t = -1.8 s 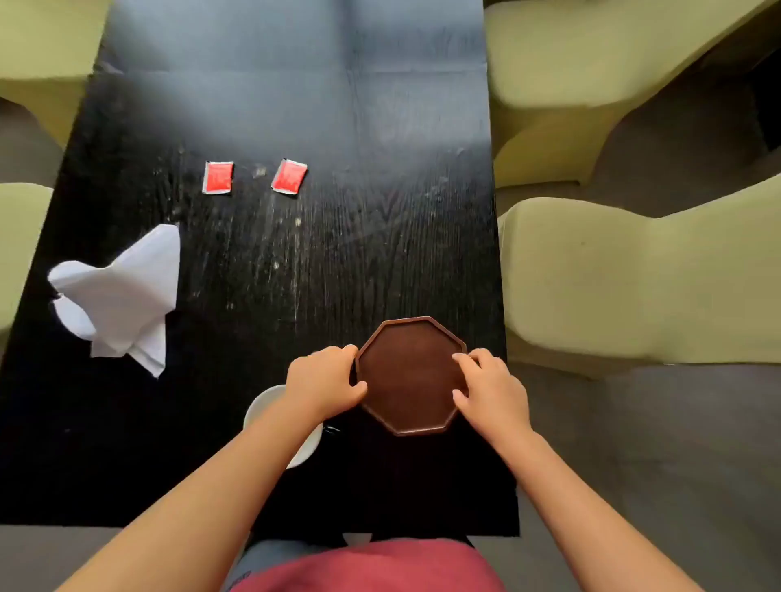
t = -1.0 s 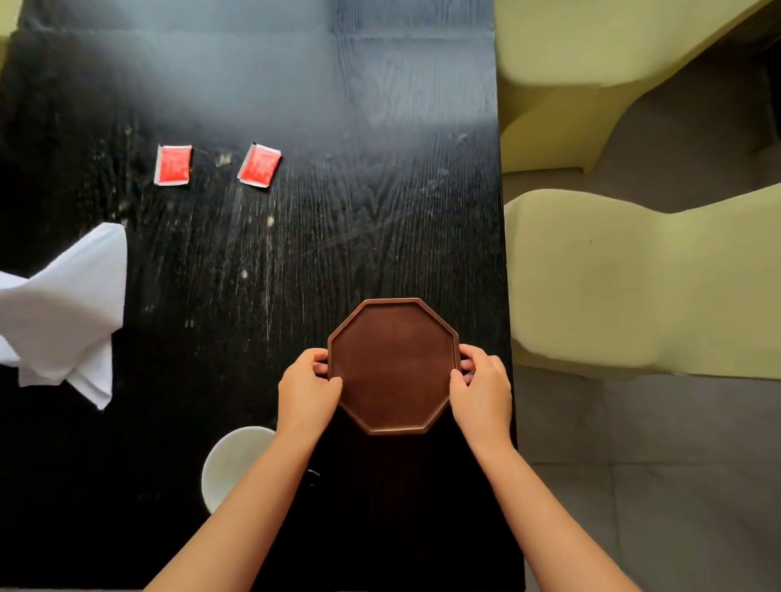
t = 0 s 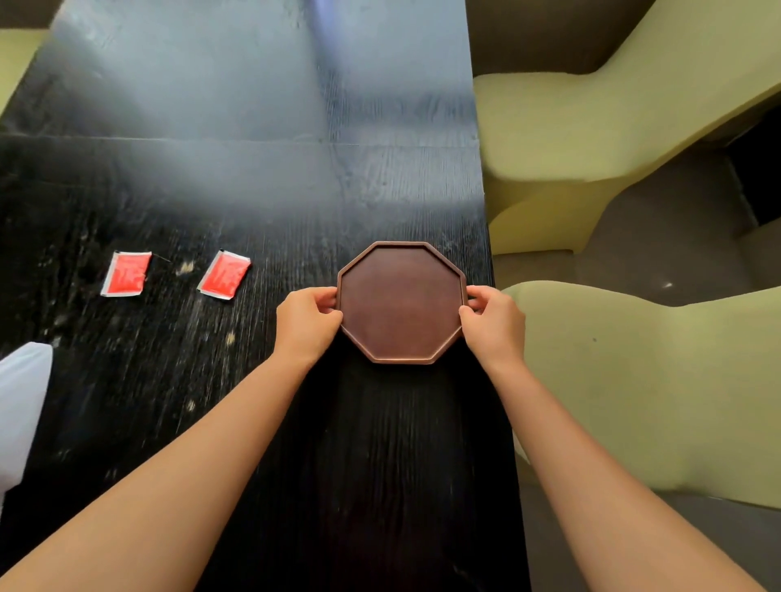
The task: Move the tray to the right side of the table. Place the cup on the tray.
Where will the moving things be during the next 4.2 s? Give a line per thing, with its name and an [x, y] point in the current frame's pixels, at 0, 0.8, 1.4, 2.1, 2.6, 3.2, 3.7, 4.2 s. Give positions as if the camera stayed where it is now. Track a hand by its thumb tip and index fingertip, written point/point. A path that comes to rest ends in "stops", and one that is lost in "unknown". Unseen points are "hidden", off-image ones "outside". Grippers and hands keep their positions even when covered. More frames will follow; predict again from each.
brown octagonal tray: [402, 302] [411, 283] stops
black cup with white interior: outside outside outside outside outside [202, 551] [389, 325] [405, 281]
left hand: [332, 314]/[343, 291] [317, 354]/[317, 328] outside outside outside outside/[92, 542] [331, 320]/[349, 293] [364, 267]/[370, 257]
right hand: [469, 309]/[462, 291] [394, 343]/[400, 310] outside outside outside outside/[277, 575] [438, 346]/[442, 305] [438, 300]/[442, 271]

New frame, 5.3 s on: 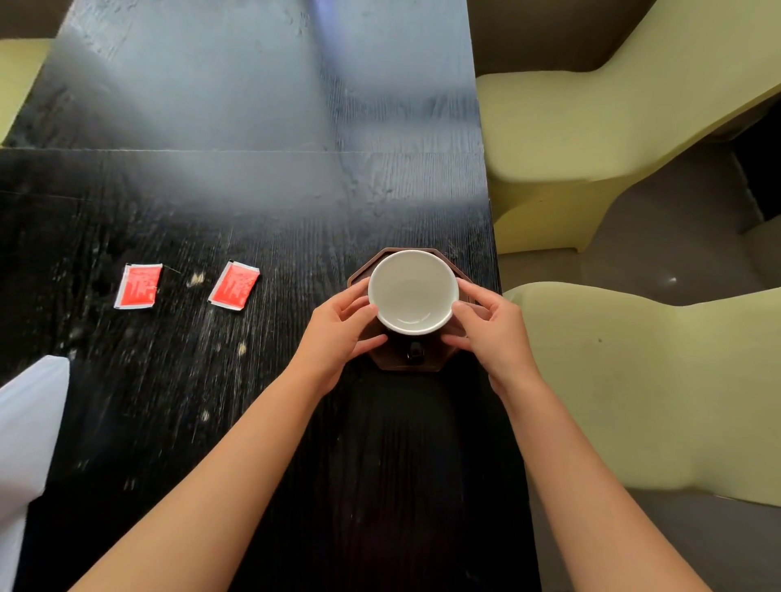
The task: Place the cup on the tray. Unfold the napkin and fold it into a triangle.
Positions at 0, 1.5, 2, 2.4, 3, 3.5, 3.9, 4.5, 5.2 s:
white cloth napkin: [27, 446] [27, 446] [32, 458] [57, 463] [28, 458] outside outside outside [115, 572]
left hand: [378, 304]/[376, 274] outside outside outside outside outside unknown
right hand: [452, 302]/[449, 273] [40, 475]/[68, 402] outside outside outside outside unknown

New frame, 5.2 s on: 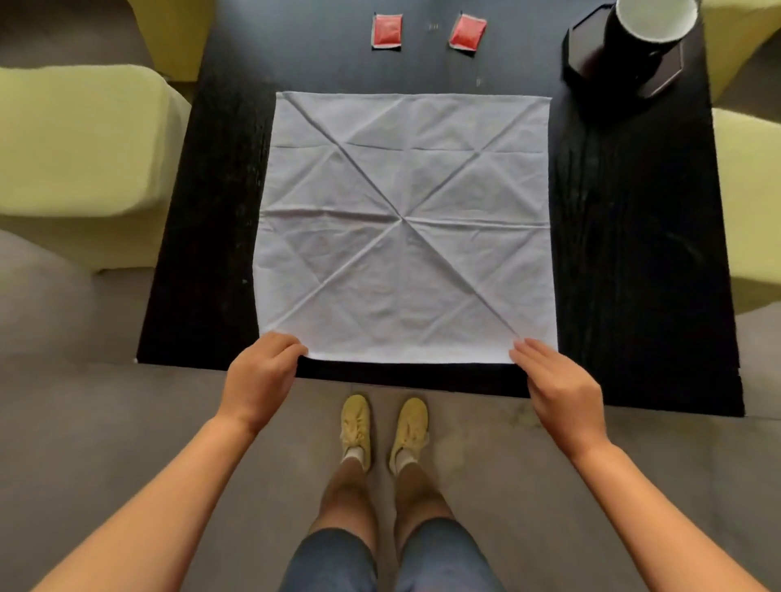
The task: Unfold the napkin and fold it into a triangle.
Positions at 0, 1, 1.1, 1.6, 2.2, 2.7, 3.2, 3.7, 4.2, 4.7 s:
left hand: [290, 355]/[299, 355] [403, 303]/[397, 263] [390, 305]/[383, 264] [359, 255]/[340, 212] [340, 206]/[311, 171] [408, 147]/[411, 113] [336, 110]/[306, 75] [468, 297]/[468, 258] [501, 337]/[509, 295] [510, 346]/[509, 298]
right hand: [537, 367]/[518, 352] [419, 305]/[430, 265] [446, 308]/[459, 268] [435, 272]/[457, 229] [506, 200]/[542, 169] [440, 136]/[449, 98] [511, 110]/[552, 80] [498, 305]/[517, 274] [527, 358]/[546, 352] [548, 317]/[535, 307]

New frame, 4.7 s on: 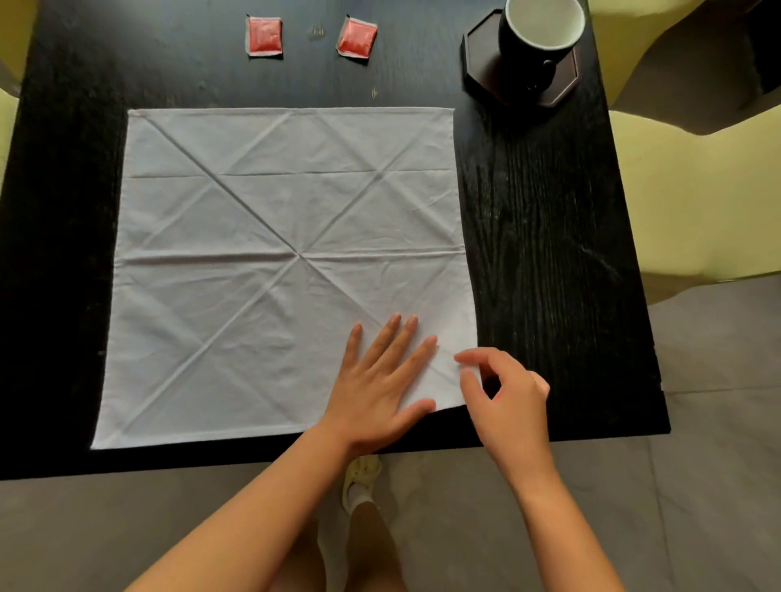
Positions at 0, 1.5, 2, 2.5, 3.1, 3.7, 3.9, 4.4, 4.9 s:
white cloth napkin: [299, 258] [256, 234] [246, 231] [242, 207] [258, 216] [290, 275] [284, 266] [282, 278] [282, 278]
left hand: [432, 396]/[428, 338] [126, 201]/[126, 204] [122, 198]/[119, 204] [225, 167]/[199, 124] [252, 192]/[241, 148] [320, 281]/[323, 224] [317, 286]/[308, 235] [322, 298]/[315, 246] [423, 303]/[414, 250]
right hand: [466, 363]/[451, 353] [151, 96]/[150, 106] [161, 105]/[161, 113] [371, 118]/[417, 112] [427, 168]/[431, 171] [488, 359]/[491, 355] [485, 334]/[498, 313] [411, 317]/[438, 276] [484, 327]/[517, 293]

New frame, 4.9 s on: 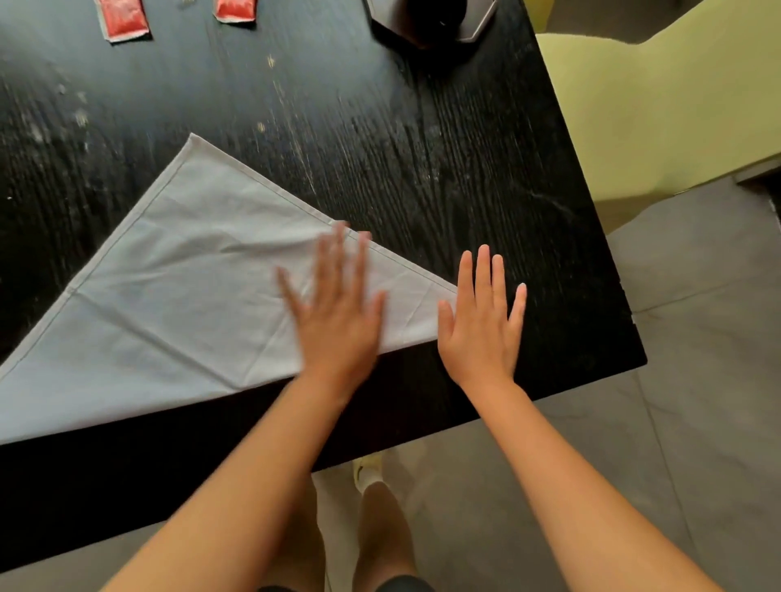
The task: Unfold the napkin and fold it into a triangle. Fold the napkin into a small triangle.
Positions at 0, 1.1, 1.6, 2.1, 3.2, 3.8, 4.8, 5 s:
white cloth napkin: [214, 293] [214, 293] [214, 293] [214, 293] [223, 297] [212, 294] [194, 285] [198, 286]
left hand: [375, 290]/[352, 235] [151, 359]/[130, 308] [22, 383]/outside [207, 370]/[162, 318] [335, 318]/[307, 262] [330, 312]/[301, 257] [263, 372]/[236, 318] [270, 379]/[244, 328]
right hand: [446, 299]/[474, 256] [214, 349]/[206, 292] [205, 351]/[197, 294] [188, 254]/[155, 228] [489, 314]/[492, 288] [471, 296]/[460, 289] [186, 133]/[198, 140] [187, 131]/[200, 142]

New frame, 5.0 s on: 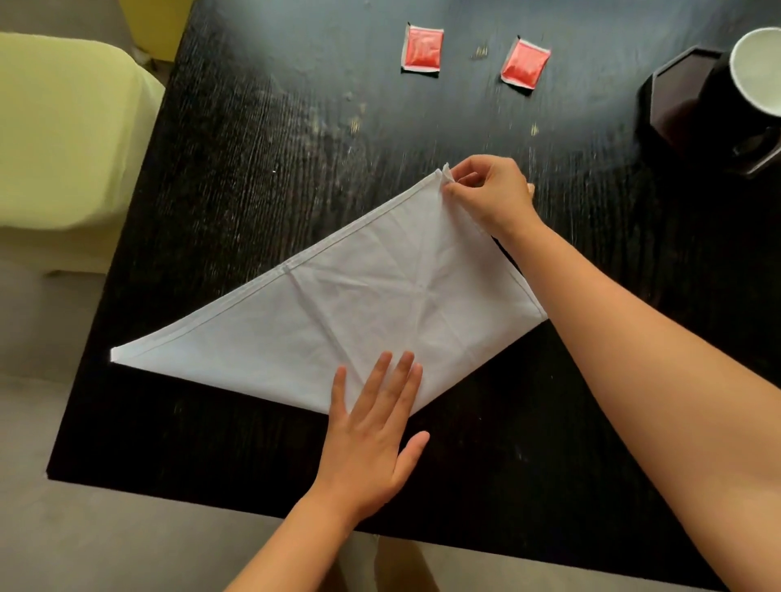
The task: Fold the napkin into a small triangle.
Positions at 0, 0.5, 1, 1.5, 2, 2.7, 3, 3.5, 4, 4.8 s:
white cloth napkin: [378, 303] [375, 306] [375, 306] [375, 306] [375, 306] [375, 306] [374, 311] [382, 316] [399, 302] [418, 295]
left hand: [422, 427]/[412, 365] [424, 431]/[411, 367] [424, 435]/[411, 367] [448, 348]/[434, 293] [442, 365]/[430, 302] [194, 385]/[145, 348] [130, 366]/[137, 362] [181, 280]/[184, 291] [251, 265]/[278, 232] [382, 334]/[386, 284]
right hand: [443, 170]/[447, 181] [405, 308]/[392, 251] [414, 209]/[408, 155] [459, 322]/[472, 271] [445, 295]/[459, 240] [429, 267]/[428, 220] [430, 267]/[429, 219] [259, 301]/[252, 247] [327, 212]/[313, 210] [439, 184]/[444, 190]

